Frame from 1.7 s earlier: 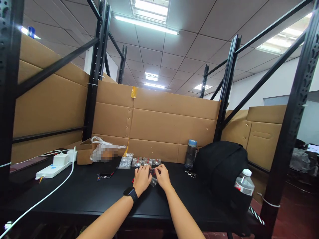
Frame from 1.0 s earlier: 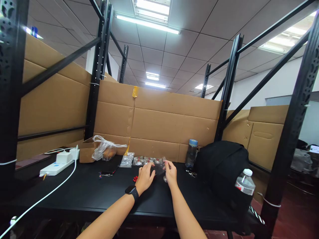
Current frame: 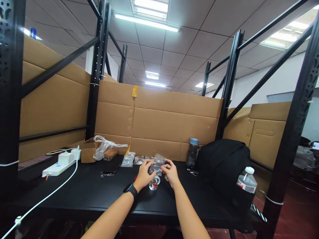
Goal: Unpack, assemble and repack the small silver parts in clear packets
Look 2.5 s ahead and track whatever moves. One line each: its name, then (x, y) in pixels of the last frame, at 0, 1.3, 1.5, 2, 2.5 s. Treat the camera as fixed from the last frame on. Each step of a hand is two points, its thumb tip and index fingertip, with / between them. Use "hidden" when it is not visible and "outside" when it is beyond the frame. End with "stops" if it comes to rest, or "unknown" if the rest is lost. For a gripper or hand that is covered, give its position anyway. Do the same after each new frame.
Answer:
small clear plastic packet: (158, 161) (130, 157) hidden hidden hidden
round silver part with red centre: (154, 185) (154, 185) (151, 184) (158, 179) (156, 179)
left hand: (154, 171)/(156, 165) (129, 166)/(133, 161) (138, 169)/(145, 164) (150, 177)/(150, 177) (150, 175)/(152, 173)
right hand: (161, 167)/(164, 161) (152, 191)/(151, 182) (151, 187)/(148, 182) (154, 170)/(152, 170) (151, 179)/(150, 167)

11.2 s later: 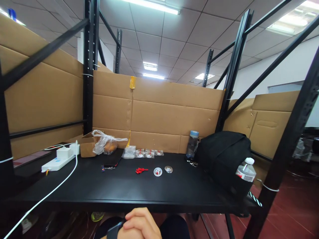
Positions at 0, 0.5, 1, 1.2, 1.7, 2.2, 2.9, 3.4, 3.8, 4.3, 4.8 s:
small clear plastic packet: hidden hidden hidden hidden hidden (153, 155) (158, 160) (159, 161) (165, 159) (171, 160) (171, 159)
left hand: (141, 221)/(127, 229) (157, 235)/outside (140, 157)/(139, 167) (139, 150)/(138, 157) (151, 160)/(152, 156) (154, 154)/(155, 153) (152, 159)/(156, 158) (156, 159)/(159, 159) (155, 162)/(157, 157) (154, 161)/(157, 160) (155, 162)/(157, 161)

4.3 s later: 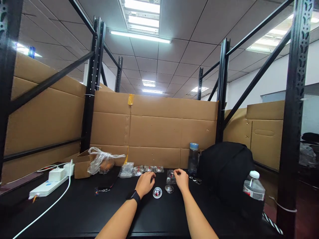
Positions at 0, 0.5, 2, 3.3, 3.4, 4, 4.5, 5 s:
right hand: (175, 170)/(174, 172) (176, 170)/(176, 171) (169, 181)/(168, 181) (156, 180)/(154, 177) (154, 185)/(153, 177) (169, 192)/(168, 184) (169, 193)/(168, 187) (156, 191)/(155, 181)

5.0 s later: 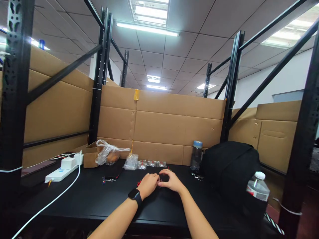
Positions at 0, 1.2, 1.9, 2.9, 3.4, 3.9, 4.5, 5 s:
small round silver part: hidden hidden hidden (179, 178) (166, 170) (158, 174) (158, 175) (173, 176)
left hand: (159, 181)/(160, 183) (148, 176)/(151, 175) (148, 173)/(147, 181) (150, 168)/(150, 172) (157, 175)/(160, 175) (158, 174)/(156, 168) (157, 178)/(156, 172) (144, 178)/(147, 176)
right hand: (159, 184)/(159, 175) (167, 179)/(167, 174) (165, 173)/(165, 170) (181, 177)/(179, 175) (166, 168)/(168, 168) (159, 171)/(162, 172) (158, 183)/(156, 172) (170, 180)/(171, 173)

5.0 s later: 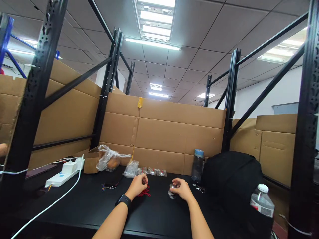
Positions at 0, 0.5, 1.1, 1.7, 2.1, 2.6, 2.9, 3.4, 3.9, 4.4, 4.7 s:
strip of clear packets with silver parts: (157, 172) (157, 172) (157, 172) (175, 179) (174, 175) (155, 177) (155, 177) (157, 174) (158, 173) (157, 176) (167, 169)
left hand: (144, 187)/(147, 184) (145, 187)/(148, 188) (145, 187)/(148, 186) (146, 187)/(149, 187) (153, 183)/(155, 181) (153, 177)/(149, 169) (148, 177)/(149, 172) (152, 176)/(152, 175) (151, 174)/(152, 173) (156, 180)/(157, 179) (151, 178)/(150, 180)
right hand: (171, 190)/(172, 183) (172, 198)/(170, 191) (162, 181)/(162, 172) (178, 184)/(178, 180) (176, 173)/(177, 174) (158, 176)/(161, 177) (161, 176)/(164, 178) (164, 176)/(165, 176) (166, 175)/(166, 176) (163, 178)/(162, 179) (172, 171)/(173, 174)

